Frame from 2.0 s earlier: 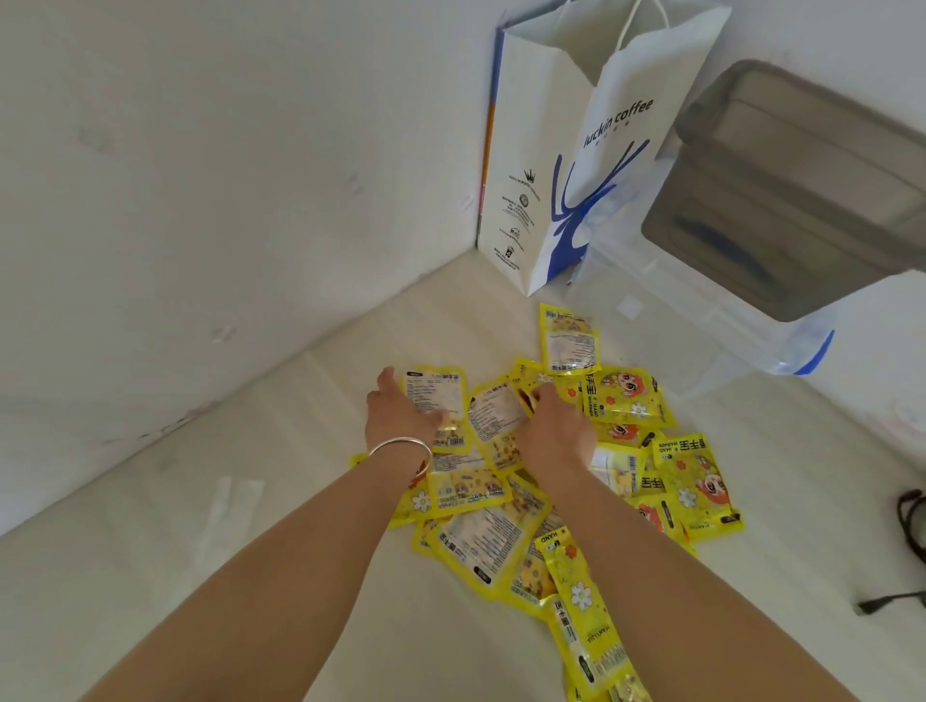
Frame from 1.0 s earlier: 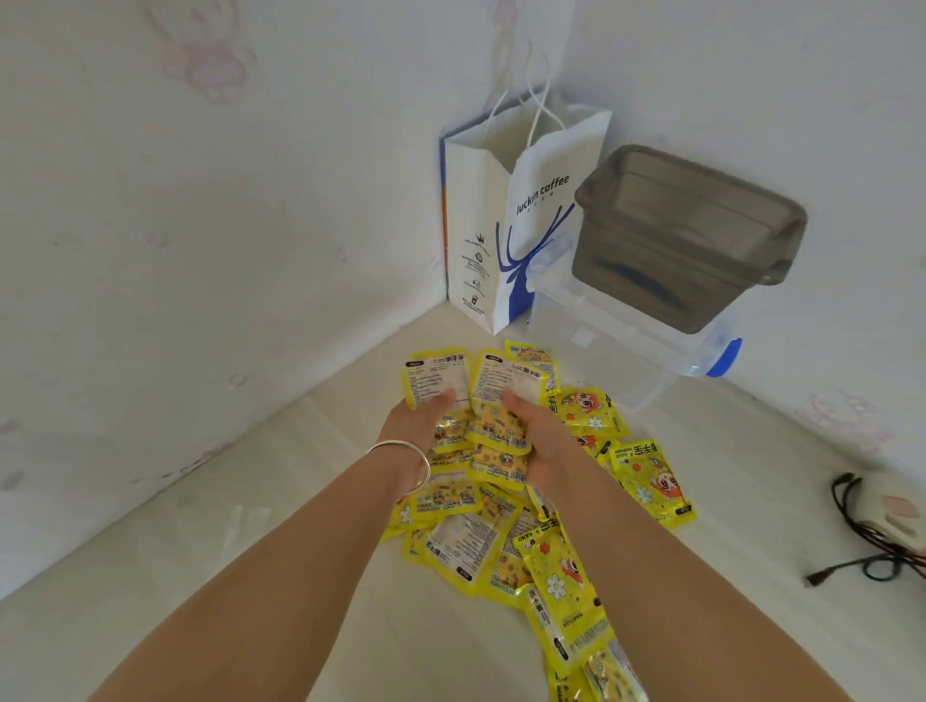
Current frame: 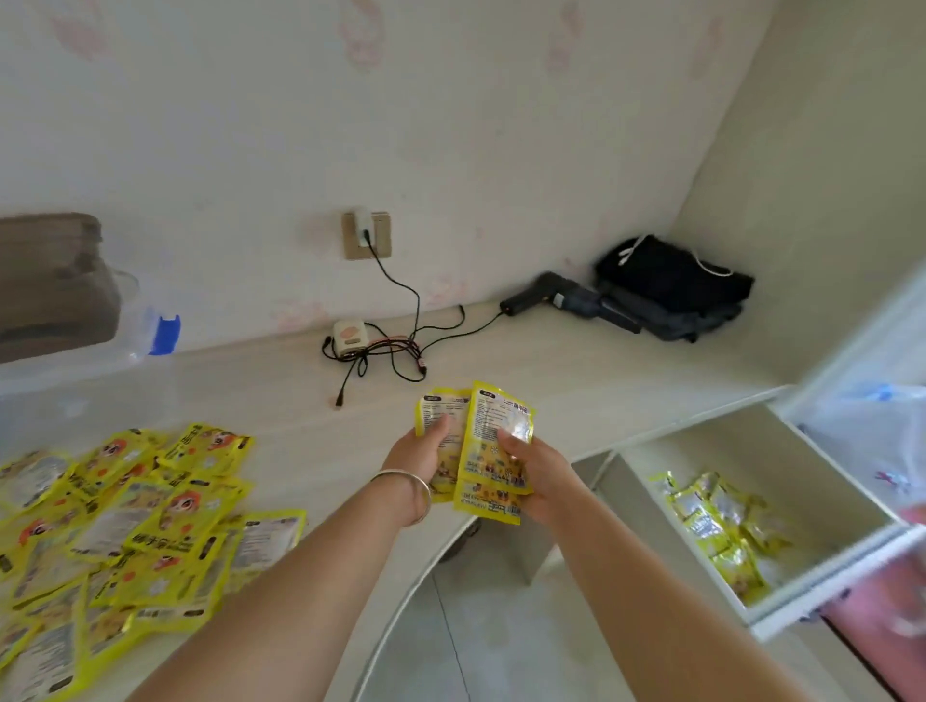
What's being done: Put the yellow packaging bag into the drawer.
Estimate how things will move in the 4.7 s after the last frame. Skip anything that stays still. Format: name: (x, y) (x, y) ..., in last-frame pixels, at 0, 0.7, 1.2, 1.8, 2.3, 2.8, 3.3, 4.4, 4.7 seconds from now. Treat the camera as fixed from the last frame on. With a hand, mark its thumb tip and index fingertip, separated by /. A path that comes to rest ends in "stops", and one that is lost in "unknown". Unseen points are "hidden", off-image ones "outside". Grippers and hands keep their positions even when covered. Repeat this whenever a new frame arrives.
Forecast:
bunch of yellow packets: (441, 439) (705, 484) (709, 484) stops
bunch of yellow packets: (493, 452) (760, 520) (760, 538) (777, 529) (786, 522) stops
left hand: (449, 415)/(461, 434) (724, 472)/(705, 474) (719, 477)/(703, 474) (714, 495)/(703, 480) (711, 477)/(698, 470) (705, 445)/(701, 435) (410, 457)/(407, 444) outside outside
right hand: (493, 438)/(488, 437) (760, 500)/(759, 510) (770, 536)/(766, 544) (773, 545)/(788, 552) (776, 519)/(773, 518) (739, 459)/(735, 451) (467, 459)/(463, 463) (39, 609)/(22, 616) (21, 630)/(2, 636)

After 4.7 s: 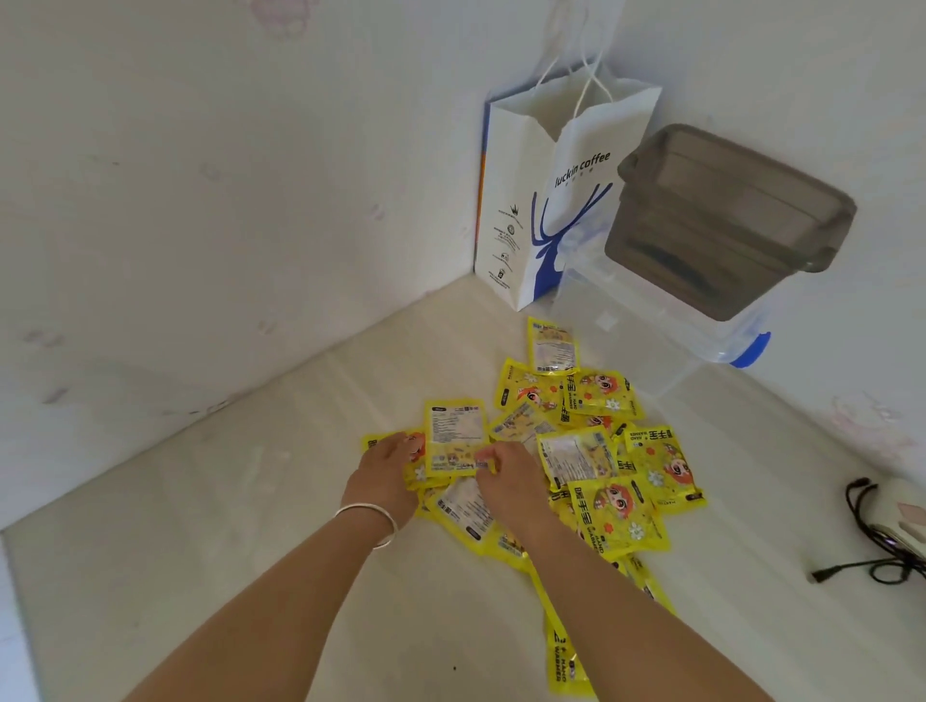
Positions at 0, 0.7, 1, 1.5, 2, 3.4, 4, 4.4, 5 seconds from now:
bunch of yellow packets: (441, 443) (424, 436) (426, 433) (408, 421) (407, 430) outside outside outside outside
bunch of yellow packets: (466, 508) (454, 513) (445, 507) (434, 499) (445, 484) outside hidden outside outside
left hand: (415, 488)/(419, 434) (414, 449)/(428, 415) (428, 429)/(422, 419) (404, 433)/(403, 441) (407, 438)/(407, 440) outside outside outside outside
right hand: (481, 469)/(471, 454) (456, 488)/(464, 426) (447, 507)/(466, 439) (427, 496)/(448, 475) (449, 459)/(461, 456) outside unknown

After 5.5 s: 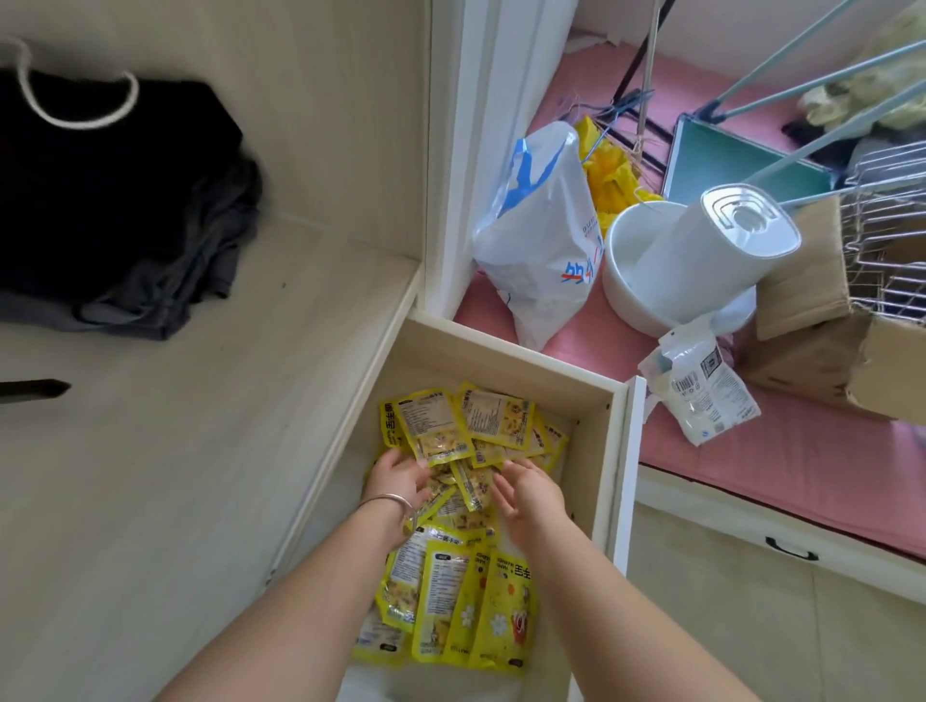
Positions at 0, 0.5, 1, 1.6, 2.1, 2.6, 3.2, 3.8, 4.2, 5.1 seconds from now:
left hand: (424, 468)/(403, 450) (376, 518)/(373, 491) outside unknown
right hand: (503, 473)/(510, 462) (430, 538)/(416, 538) outside unknown

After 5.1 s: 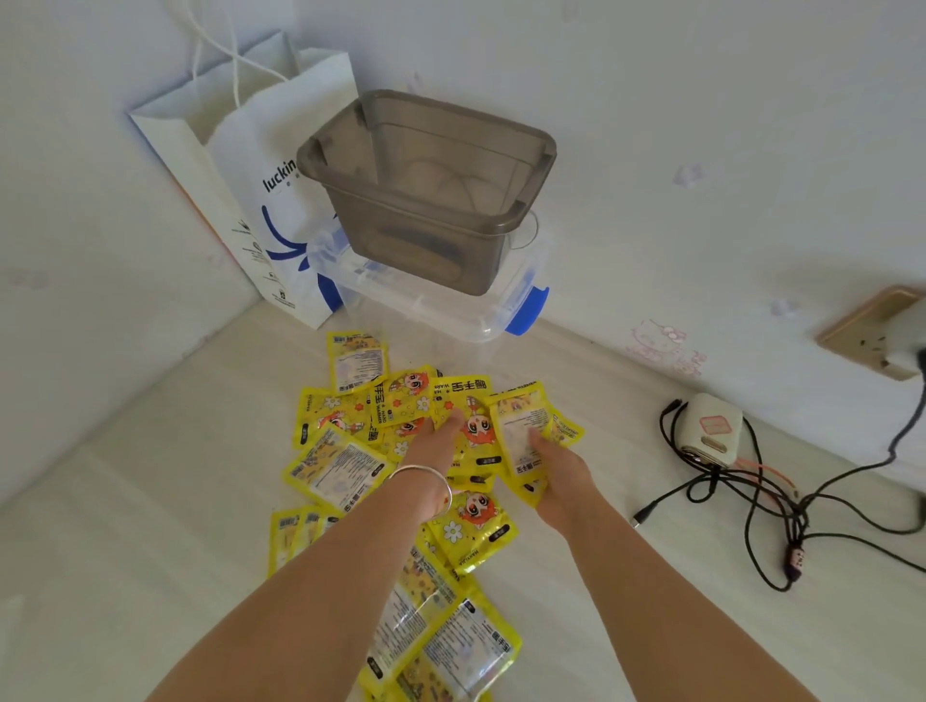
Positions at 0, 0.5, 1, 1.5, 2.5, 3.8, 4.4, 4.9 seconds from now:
bunch of yellow packets: (466, 427) (539, 490) outside outside outside outside hidden hidden
bunch of yellow packets: (531, 436) (605, 496) outside outside outside outside hidden hidden
left hand: (460, 406)/(425, 415) (552, 489)/(538, 465) outside outside outside outside outside outside/(586, 694)
right hand: (523, 436)/(516, 434) (593, 505)/(596, 480) outside outside outside outside outside outside

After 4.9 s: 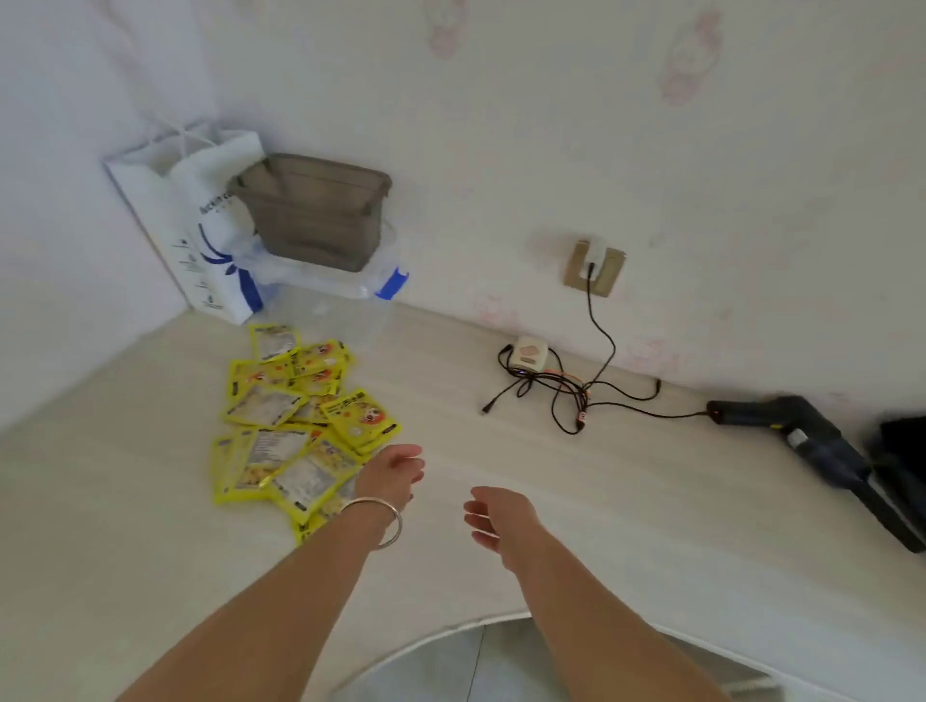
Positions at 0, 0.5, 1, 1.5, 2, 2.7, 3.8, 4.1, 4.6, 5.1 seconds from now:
bunch of yellow packets: (258, 378) (258, 378) (258, 378) (265, 376) (287, 377) (250, 360) (213, 367) (220, 346) (350, 371) (587, 490)
bunch of yellow packets: hidden hidden (300, 347) (310, 351) (306, 359) (273, 369) (243, 398) (281, 337) (417, 370) (677, 559)
left hand: (416, 465)/(424, 454) (245, 445)/(249, 429) (207, 400)/(211, 390) (250, 374)/(252, 356) (280, 354)/(269, 332) (251, 362)/(246, 373) (215, 366)/(210, 369) (227, 342)/(221, 343) (334, 338)/(330, 364) (590, 472)/(591, 478)
right hand: (474, 496)/(471, 498) (336, 433)/(325, 427) (312, 369)/(302, 368) (306, 375)/(301, 350) (328, 374)/(314, 359) (265, 373)/(289, 377) (240, 404)/(252, 394) (273, 339)/(275, 332) (412, 367)/(410, 363) (668, 544)/(661, 536)

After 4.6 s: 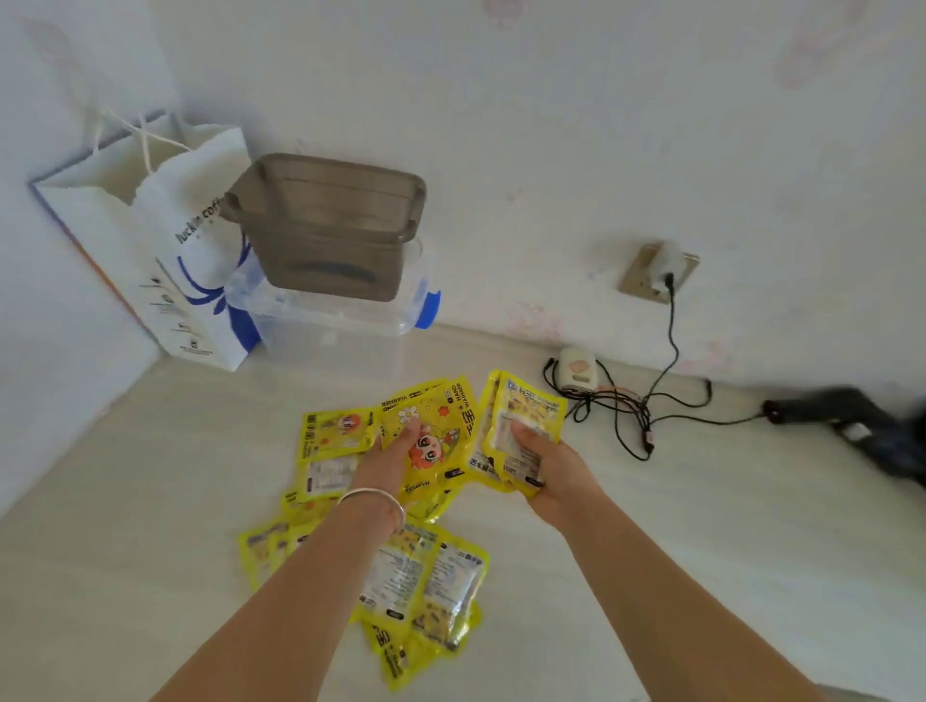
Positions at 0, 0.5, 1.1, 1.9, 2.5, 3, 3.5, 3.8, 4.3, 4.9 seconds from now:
bunch of yellow packets: (427, 437) (767, 580) outside outside outside outside outside outside hidden hidden
bunch of yellow packets: (517, 433) (878, 652) outside outside outside outside outside outside hidden hidden
left hand: (412, 404)/(389, 422) (763, 555)/(762, 561) outside outside outside outside outside (859, 656)/(851, 634) (413, 696)/(418, 665) (299, 618)/(291, 598)
right hand: (508, 429)/(502, 422) (870, 637)/(840, 616) outside outside outside outside outside outside (566, 659)/(571, 673) (426, 577)/(425, 584)

